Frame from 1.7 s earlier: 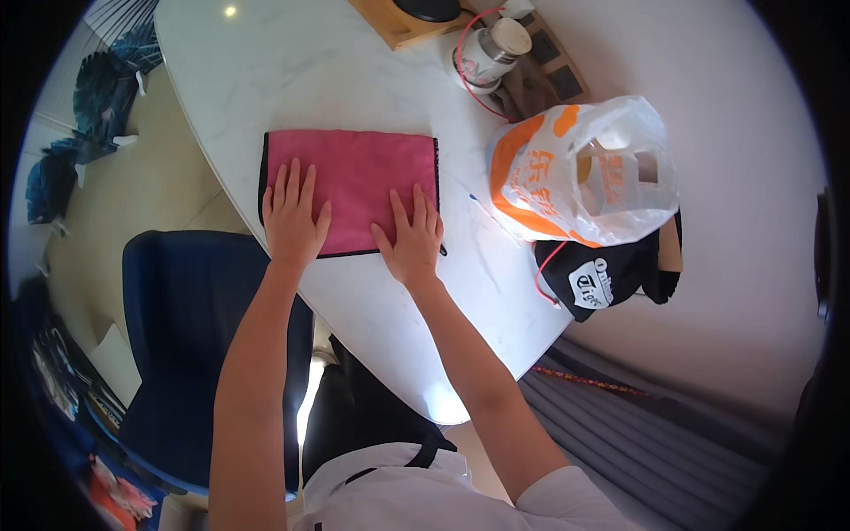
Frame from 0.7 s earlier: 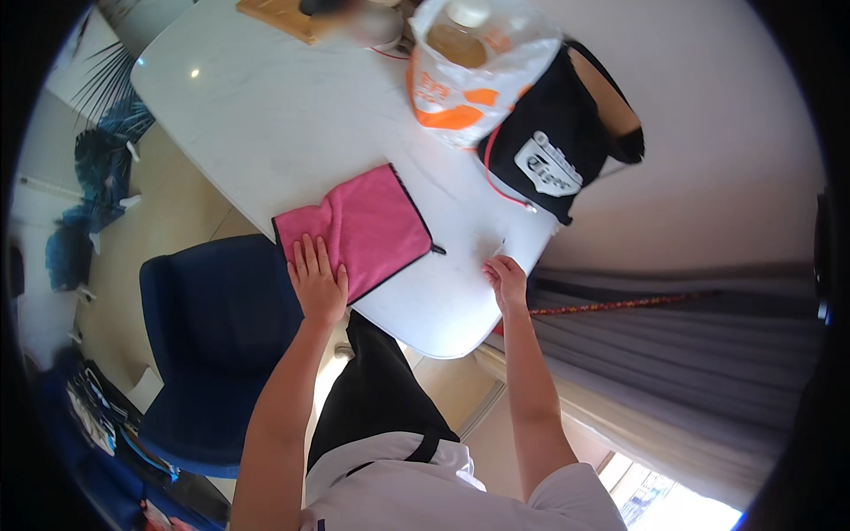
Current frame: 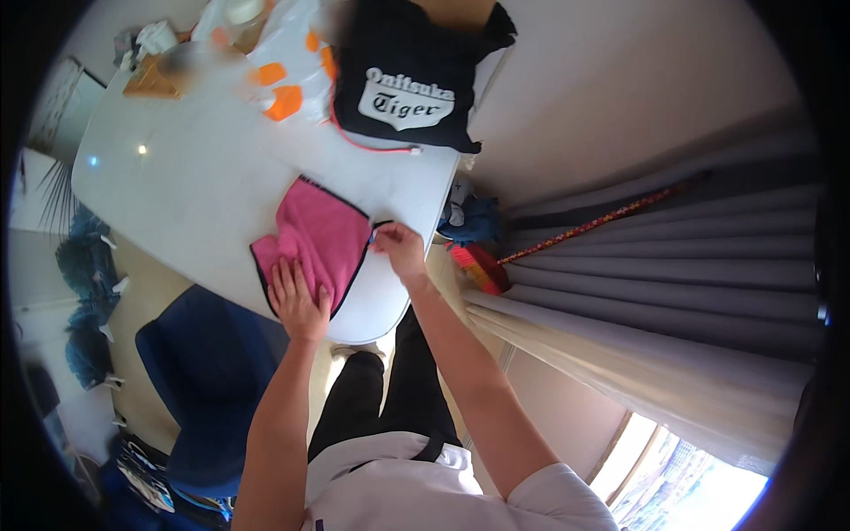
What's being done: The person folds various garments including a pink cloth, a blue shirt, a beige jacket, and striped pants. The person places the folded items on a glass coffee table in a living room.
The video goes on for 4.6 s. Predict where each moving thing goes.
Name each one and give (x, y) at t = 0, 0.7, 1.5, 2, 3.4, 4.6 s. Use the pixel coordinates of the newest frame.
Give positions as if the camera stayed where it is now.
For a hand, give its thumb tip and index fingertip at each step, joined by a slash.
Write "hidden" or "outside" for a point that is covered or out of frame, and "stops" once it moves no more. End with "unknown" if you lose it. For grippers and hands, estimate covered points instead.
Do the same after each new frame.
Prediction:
pink cloth with black trim: (316, 247) (312, 249) (307, 248) (322, 274) (214, 266) (201, 506)
small thin white stick: (376, 238) (499, 201) hidden hidden hidden hidden
blue armchair: (210, 385) (210, 385) (210, 385) (210, 385) (188, 415) (188, 503)
left hand: (322, 288)/(295, 261) (315, 299)/(286, 275) (326, 289)/(296, 264) (339, 311)/(311, 283) (250, 458)/(231, 468) (245, 459)/(225, 453)
right hand: (378, 234)/(376, 231) (489, 205)/(492, 209) (311, 253)/(310, 217) (333, 284)/(338, 244) (223, 255)/(214, 231) (195, 477)/(173, 466)

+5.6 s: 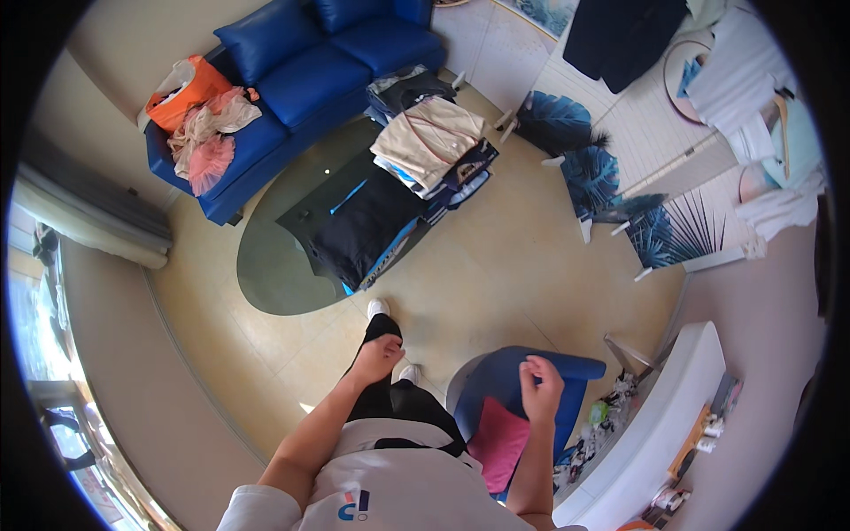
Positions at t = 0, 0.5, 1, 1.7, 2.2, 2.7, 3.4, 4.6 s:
black garment: (361, 232) (368, 225) (395, 216) (490, 259) (510, 298) (456, 261) hidden hidden
bright blue buttoned shirt: (385, 256) (385, 256) (385, 256) (385, 256) (374, 240) (416, 221) (459, 229) (494, 265)
left hand: (403, 353)/(399, 344) (352, 275)/(351, 271) (416, 245)/(423, 244) (422, 288)/(423, 301) (346, 252)/(329, 235) (439, 270)/(451, 254) (491, 222)/(503, 209) (409, 249)/(410, 237)
right hand: (526, 365)/(532, 359) (428, 314)/(437, 298) (420, 278)/(423, 271) (565, 270)/(555, 262) (521, 304)/(528, 310) (459, 247)/(455, 245) (498, 250)/(509, 246) (507, 259)/(503, 253)

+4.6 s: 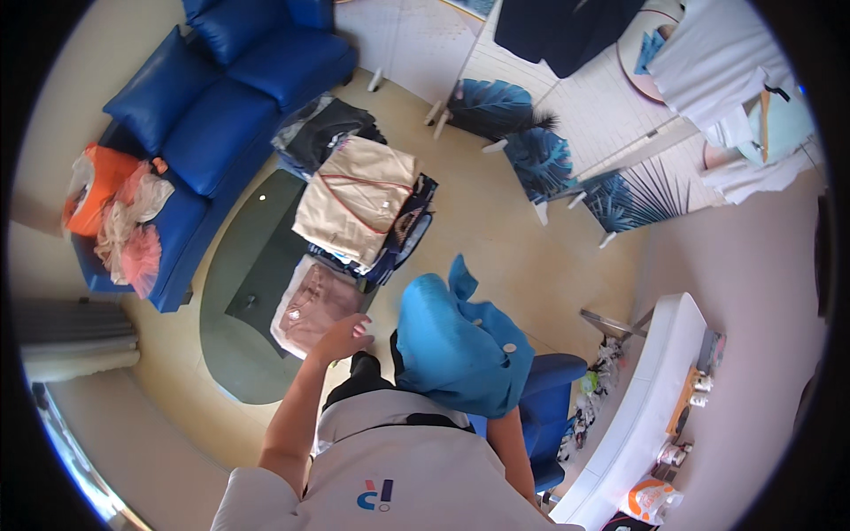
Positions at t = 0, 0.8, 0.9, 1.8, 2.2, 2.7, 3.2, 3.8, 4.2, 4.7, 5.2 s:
black garment: hidden hidden hidden (594, 358) (630, 364) (630, 336) (611, 325) (605, 311) (590, 313) (606, 283) (629, 300)
bright blue buttoned shirt: (461, 345) (447, 368) (465, 369) (624, 327) (658, 351) (647, 331) (637, 343) (630, 325) (628, 316) (642, 332) (642, 317)
brown garment: (319, 307) (324, 305) (328, 302) (584, 275) (619, 308) (638, 319) (656, 331) (644, 311) (647, 318) (656, 348) (659, 335)
left hand: (369, 339)/(366, 322) (316, 320)/(307, 310) (326, 321)/(313, 312) (570, 279)/(569, 269) (598, 312)/(587, 315) (646, 316)/(635, 319) (642, 331)/(631, 326) (624, 291)/(621, 289) (631, 299)/(621, 293) (648, 320)/(648, 308) (632, 298)/(625, 302)
right hand: (473, 351)/(469, 339) (497, 400)/(498, 392) (505, 400)/(507, 393) (595, 357)/(583, 367) (639, 350)/(628, 356) (632, 348)/(627, 339) (608, 351)/(607, 334) (613, 298)/(607, 317) (600, 291)/(598, 291) (597, 302)/(597, 307) (666, 265)/(657, 262)

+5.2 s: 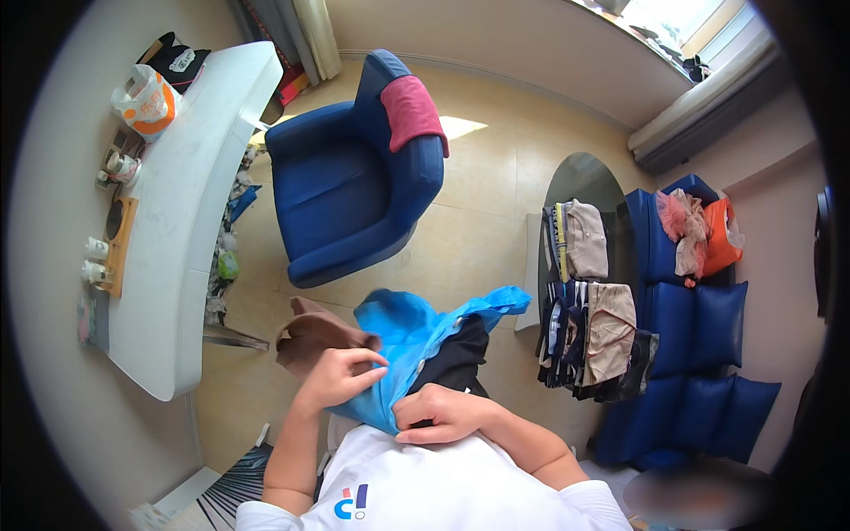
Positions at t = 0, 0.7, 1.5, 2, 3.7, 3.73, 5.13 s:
black garment: (456, 358) (442, 345) (433, 346) (450, 346) (482, 363) (483, 364) (504, 348)
bright blue buttoned shirt: (405, 348) (393, 362) (373, 360) (387, 356) (428, 342) (429, 342) (453, 335)
brown garment: (316, 337) (378, 351) hidden hidden hidden hidden hidden
left hand: (379, 375)/(382, 366) (404, 378)/(403, 381) (362, 386)/(363, 378) (381, 383)/(381, 376) (412, 369)/(412, 349) (413, 368)/(412, 350) (421, 366)/(422, 363)
right hand: (402, 439)/(415, 434) (408, 413)/(417, 411) (387, 389)/(389, 386) (402, 379)/(404, 377) (413, 359)/(410, 364) (415, 357)/(412, 363) (453, 384)/(453, 370)

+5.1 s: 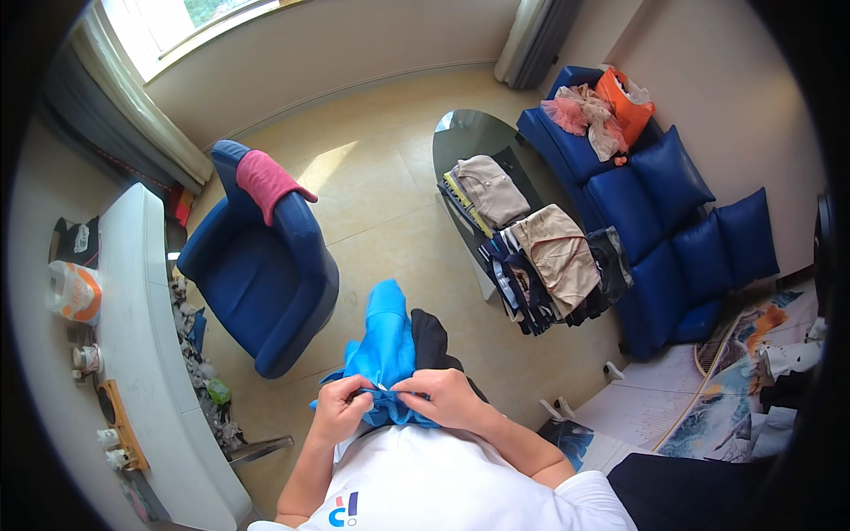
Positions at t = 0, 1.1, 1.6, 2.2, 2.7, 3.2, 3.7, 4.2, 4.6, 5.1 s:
black garment: (432, 345) (429, 349) (430, 354) (435, 362) (426, 357) (391, 367) (394, 380) (398, 393) (284, 400) (248, 315)
bright blue buttoned shirt: (381, 358) (390, 359) (390, 356) (390, 356) (385, 363) (344, 379) (294, 389) (270, 408) (263, 412) (227, 350)
brown garment: hidden (348, 391) (349, 392) (345, 391) (342, 390) (317, 404) (251, 450) (198, 393) (257, 414) (262, 352)
left hand: (371, 398)/(372, 394) (400, 406)/(397, 399) (401, 417)/(396, 412) (401, 420)/(395, 411) (395, 414)/(387, 409) (364, 420)/(358, 417) (179, 407)/(182, 398) (196, 423)/(190, 417) (331, 453)/(304, 420) (199, 335)/(187, 324)
right hand: (403, 399)/(397, 387) (406, 396)/(402, 392) (394, 412)/(406, 403) (398, 408)/(409, 411) (390, 392)/(392, 409) (363, 399)/(361, 414) (456, 343)/(446, 348) (456, 338)/(446, 346) (277, 434)/(281, 441) (283, 341)/(276, 307)

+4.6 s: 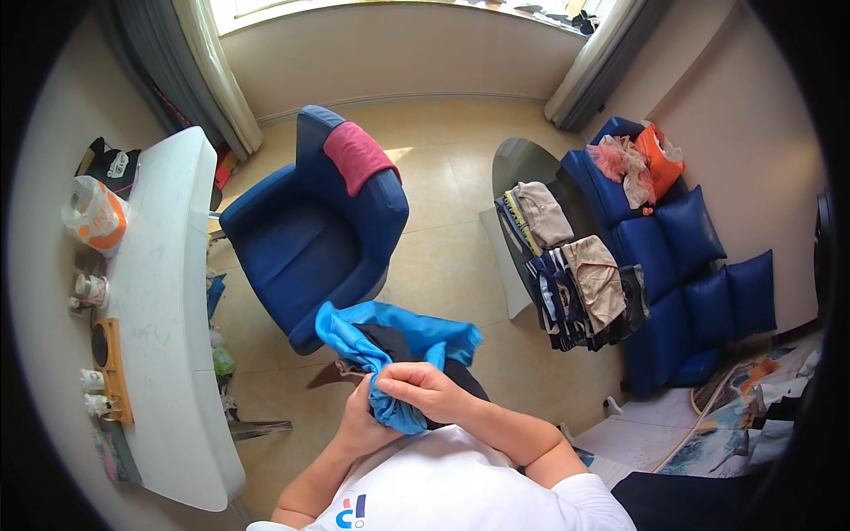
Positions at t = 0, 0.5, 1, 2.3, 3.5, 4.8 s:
pink cloth with black trim: (357, 154) (357, 154) (357, 154) (330, 404) (175, 455) (480, 412)
black garment: (398, 350) (340, 268) hidden hidden hidden hidden
bright blue buttoned shirt: (388, 356) (314, 305) (351, 277) stops
brown garment: (335, 373) (318, 318) (311, 292) (302, 285) stops
left hand: (416, 419)/(395, 381) (283, 277)/(262, 265) (367, 290)/(352, 279) (332, 437)/(321, 420) (196, 464)/(197, 451) (445, 407)/(449, 393)
right hand: (383, 387)/(380, 397) (410, 289)/(402, 257) (434, 198)/(430, 199) (340, 435)/(341, 443) (198, 442)/(208, 441) (495, 427)/(491, 422)

